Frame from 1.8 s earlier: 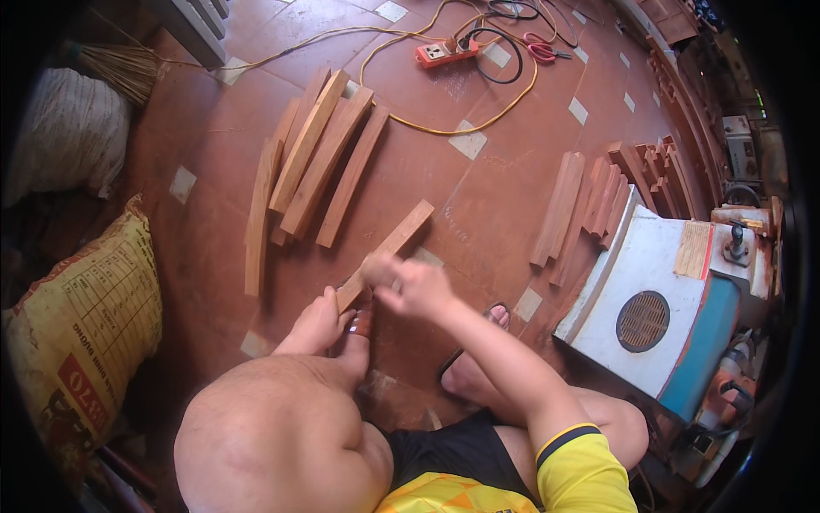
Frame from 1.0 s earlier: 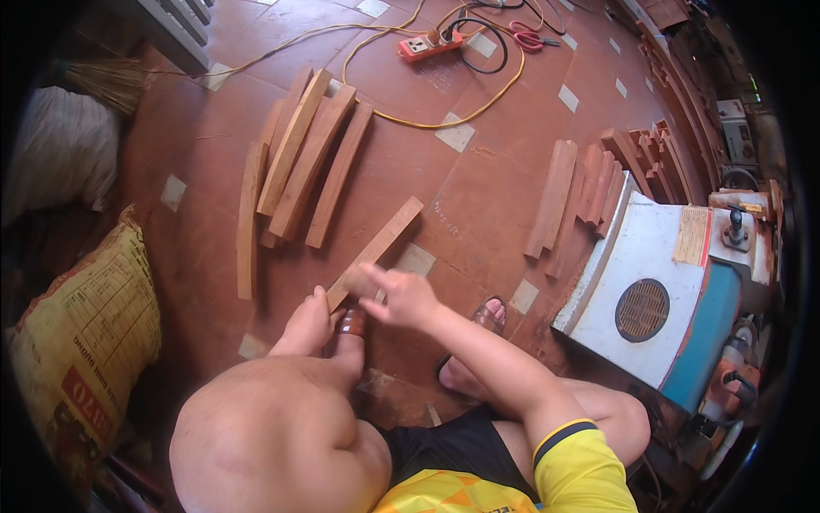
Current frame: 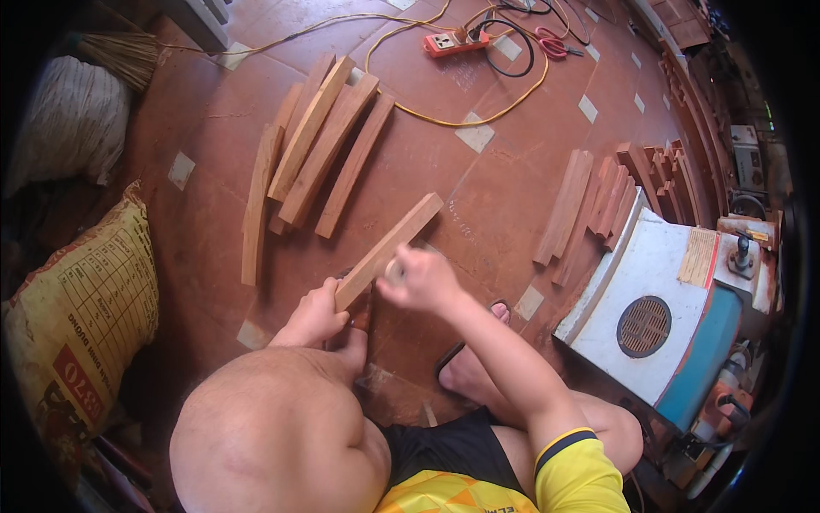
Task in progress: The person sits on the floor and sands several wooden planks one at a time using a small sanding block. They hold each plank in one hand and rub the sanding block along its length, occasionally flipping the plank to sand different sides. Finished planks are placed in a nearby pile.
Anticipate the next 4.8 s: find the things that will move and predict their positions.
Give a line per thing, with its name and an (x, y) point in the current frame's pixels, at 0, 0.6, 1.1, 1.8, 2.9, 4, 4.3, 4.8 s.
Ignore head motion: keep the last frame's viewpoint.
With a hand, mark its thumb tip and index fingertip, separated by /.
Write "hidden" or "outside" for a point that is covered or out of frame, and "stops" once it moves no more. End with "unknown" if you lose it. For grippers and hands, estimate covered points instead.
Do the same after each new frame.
reddish wooden plank: (387, 250) (387, 250) (385, 247) (386, 250) (383, 251) (400, 246) (388, 251) (377, 217)
small sanding block: (396, 268) (387, 273) (387, 272) (411, 236) (429, 212) (382, 262) (442, 216) (437, 247)
left hand: (344, 313)/(338, 290) (346, 314)/(339, 291) (339, 309)/(329, 286) (343, 310)/(334, 290) (342, 311)/(333, 290) (336, 314)/(329, 295) (336, 308)/(329, 289) (341, 294)/(335, 276)
right hand: (386, 271)/(407, 252) (393, 286)/(396, 256) (390, 286)/(402, 252) (405, 253)/(420, 222) (415, 237)/(430, 204) (388, 270)/(401, 238) (424, 225)/(446, 205) (425, 252)/(446, 233)

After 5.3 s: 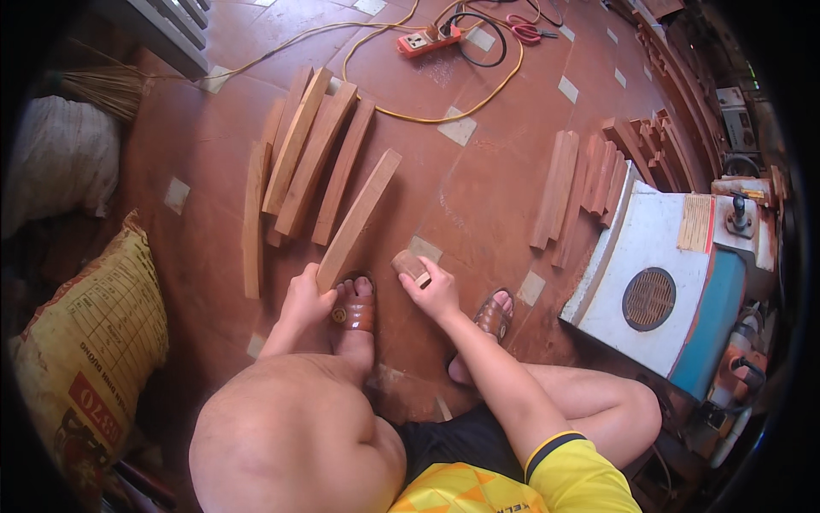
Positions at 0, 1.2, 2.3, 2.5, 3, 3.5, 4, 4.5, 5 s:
reddish wooden plank: (359, 218) (471, 192) (580, 228) (584, 208) (573, 211) stops
small sanding block: (411, 267) (406, 281) (406, 281) (406, 281) (406, 281) (421, 249) (362, 294) (376, 280) (416, 213)
light brown wooden plank: (254, 219) (254, 219) (250, 210) (244, 211) (240, 209) (356, 223) (374, 255) stops
left hand: (331, 290)/(323, 272) (309, 270)/(315, 258) (260, 274)/(238, 261) (258, 271)/(240, 264) (262, 271)/(244, 267) (350, 293)/(349, 274) (361, 324)/(368, 304) (360, 325)/(365, 305) (337, 309)/(328, 292)
right hand: (400, 274)/(419, 253) (494, 195)/(491, 196) (573, 201)/(584, 212) (574, 196)/(588, 208) (432, 251)/(449, 234) (415, 267)/(435, 247) (369, 308)/(374, 268) (380, 291)/(385, 254) (400, 237)/(416, 216)

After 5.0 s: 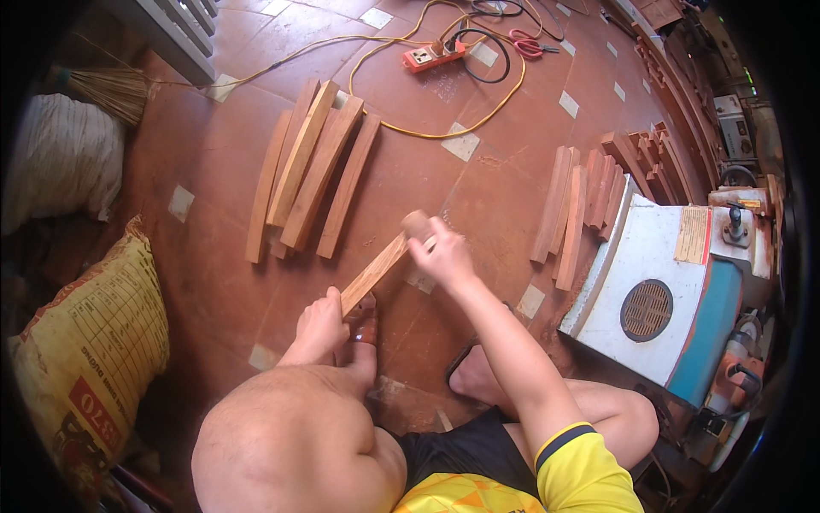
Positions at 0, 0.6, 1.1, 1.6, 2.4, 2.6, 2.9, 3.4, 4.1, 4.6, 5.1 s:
small sanding block: (418, 228) (370, 282) (368, 290) (413, 239) (406, 237) (394, 242) (425, 221) (385, 273) (421, 235) (428, 234) (427, 230)
left hand: (339, 322)/(330, 305) (337, 324)/(327, 306) (336, 325)/(327, 307) (338, 323)/(328, 305) (337, 324)/(329, 307) (335, 323)/(328, 306) (338, 322)/(331, 306) (363, 332)/(357, 313) (361, 332)/(358, 320) (358, 331)/(352, 316) (356, 331)/(349, 316)
right hand: (401, 251)/(417, 231) (375, 302)/(383, 268) (375, 294)/(386, 262) (398, 259)/(414, 236) (397, 257)/(414, 232) (384, 265)/(402, 238) (407, 240)/(427, 220) (379, 293)/(392, 254) (410, 256)/(426, 225) (411, 257)/(427, 226) (411, 245)/(430, 221)

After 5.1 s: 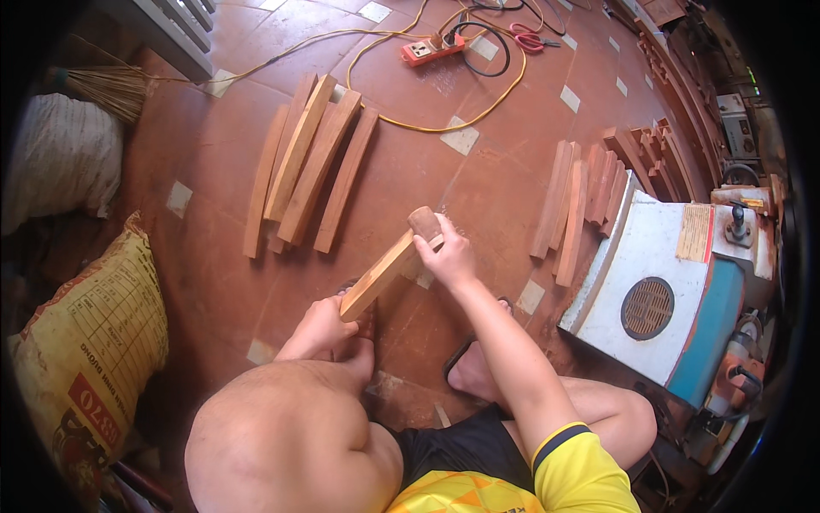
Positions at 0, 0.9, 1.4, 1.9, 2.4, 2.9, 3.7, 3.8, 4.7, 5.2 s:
small sanding block: (425, 224) (404, 245) (437, 222) (430, 227) (393, 261) (398, 268) (437, 232) (438, 227) (424, 234) (430, 232)
right hand: (410, 240)/(429, 215) (399, 264)/(413, 233) (416, 240)/(435, 217) (410, 245)/(427, 223) (387, 287)/(400, 250) (393, 287)/(404, 248) (428, 247)/(450, 217) (429, 244)/(449, 214) (410, 255)/(426, 220) (415, 253)/(433, 219)

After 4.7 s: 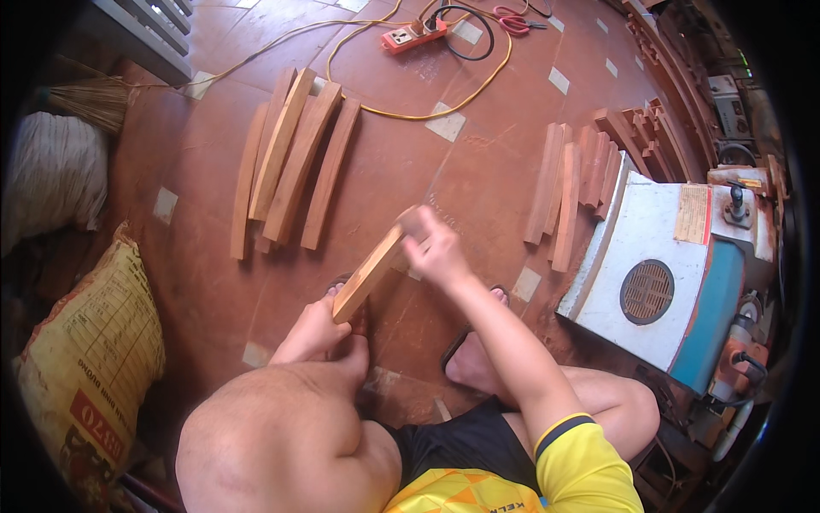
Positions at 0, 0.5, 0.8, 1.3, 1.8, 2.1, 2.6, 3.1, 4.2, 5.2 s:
small sanding block: (414, 224) (420, 222) (388, 260) (427, 224) (426, 218) (403, 231) (413, 222) (375, 275) (406, 231) (408, 241)
left hand: (347, 325)/(339, 307) (348, 327)/(344, 312) (348, 327)/(342, 312) (349, 325)/(344, 310) (349, 327)/(344, 311) (349, 327)/(344, 311) (347, 328)/(343, 313) (347, 329)/(342, 313) (353, 331)/(357, 323) (344, 330)/(334, 310)
right hand: (400, 247)/(415, 210) (405, 244)/(423, 209) (392, 278)/(393, 240) (419, 240)/(437, 210) (405, 241)/(428, 211) (398, 252)/(416, 221) (399, 244)/(419, 217) (376, 290)/(386, 254) (398, 253)/(415, 226) (396, 260)/(417, 232)

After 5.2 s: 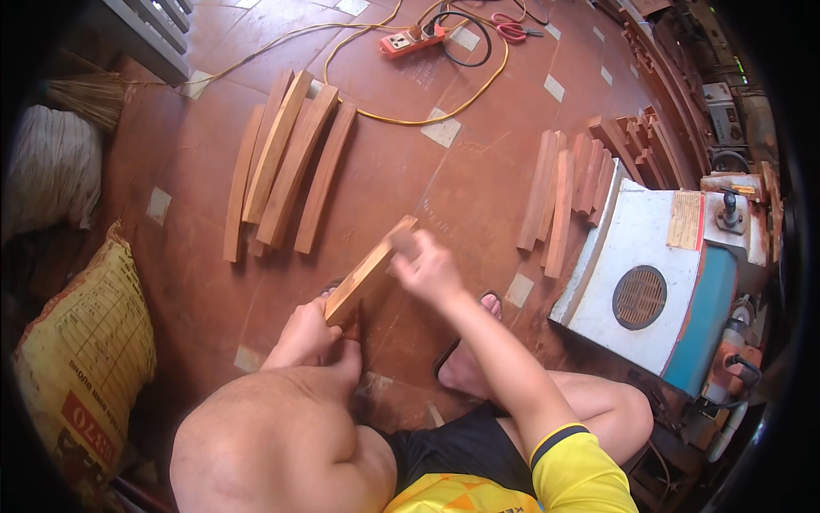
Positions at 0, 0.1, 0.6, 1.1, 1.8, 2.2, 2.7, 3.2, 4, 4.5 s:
small sanding block: (404, 242) (416, 224) (383, 252) (356, 288) (423, 225) (433, 221) (408, 241) (380, 286) (376, 282) (409, 242)
left hand: (338, 330)/(328, 310) (338, 326)/(328, 306) (327, 322)/(318, 304) (320, 318)/(310, 303) (344, 329)/(331, 309) (340, 332)/(336, 313) stops
right hand: (391, 261)/(413, 233) (400, 248)/(420, 223) (379, 268)/(399, 239) (361, 296)/(375, 260) (411, 241)/(436, 213) (411, 243)/(430, 218) (399, 262)/(416, 231) (381, 292)/(393, 256) (379, 288)/(391, 254) (397, 266)/(412, 235)

